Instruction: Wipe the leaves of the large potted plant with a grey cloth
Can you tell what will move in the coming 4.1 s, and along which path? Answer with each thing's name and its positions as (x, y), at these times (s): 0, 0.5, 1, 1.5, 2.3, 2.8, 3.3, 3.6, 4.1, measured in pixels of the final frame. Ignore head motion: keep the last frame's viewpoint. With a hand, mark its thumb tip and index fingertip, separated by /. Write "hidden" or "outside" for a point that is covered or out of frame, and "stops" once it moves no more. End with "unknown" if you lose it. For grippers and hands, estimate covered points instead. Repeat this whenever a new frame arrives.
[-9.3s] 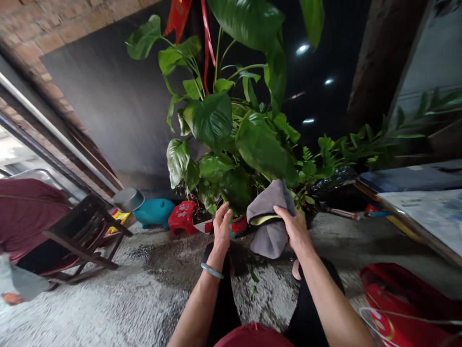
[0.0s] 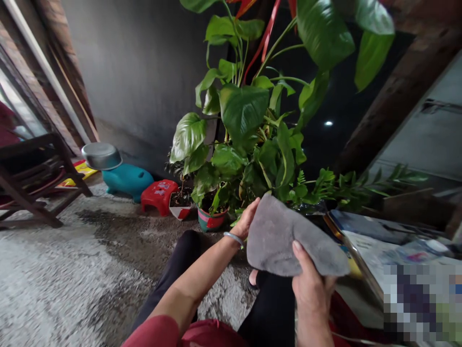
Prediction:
grey cloth: (289, 241) (283, 244) (243, 235) (230, 260) (302, 263) (310, 228) (274, 227) (289, 272) (360, 243)
left hand: (265, 198)/(271, 198) (220, 197)/(224, 197) (208, 200)/(216, 197) (212, 202)/(219, 198) (283, 161)/(278, 157) (259, 173)/(258, 170) (257, 178)/(254, 179) (280, 205)/(280, 196) (283, 199)/(282, 189)
right hand: (293, 241)/(301, 234) (294, 241)/(303, 236) (252, 219)/(255, 218) (244, 248)/(246, 246) (313, 263)/(312, 261) (325, 204)/(332, 200) (286, 214)/(286, 206) (303, 258)/(297, 250) (377, 242)/(374, 231)

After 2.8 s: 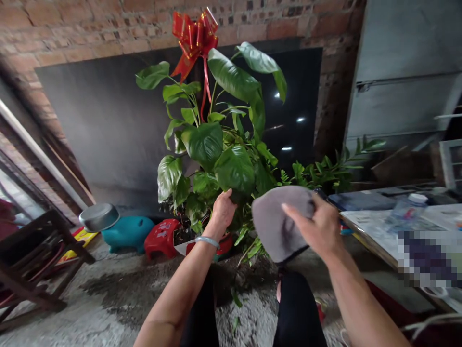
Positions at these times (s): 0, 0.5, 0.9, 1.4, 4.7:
grey cloth: (280, 222) (255, 231) (286, 271) (332, 221) hidden
left hand: (234, 187)/(234, 185) (234, 192)/(233, 194) (265, 209)/(263, 201) (267, 203)/(265, 194) (189, 209)/(189, 196)
right hand: (282, 197)/(289, 192) (259, 216)/(261, 209) (292, 252)/(290, 247) (340, 215)/(342, 205) unknown

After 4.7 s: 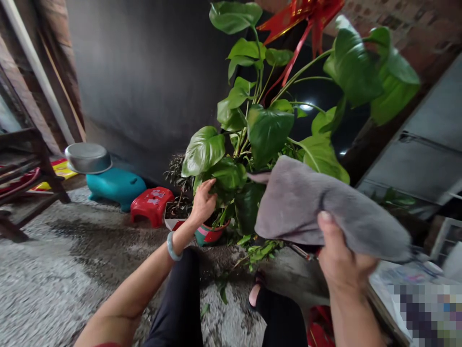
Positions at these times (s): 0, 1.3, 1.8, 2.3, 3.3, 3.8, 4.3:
grey cloth: hidden (286, 298) (314, 223) (269, 221) (268, 273) (256, 281) (246, 231)

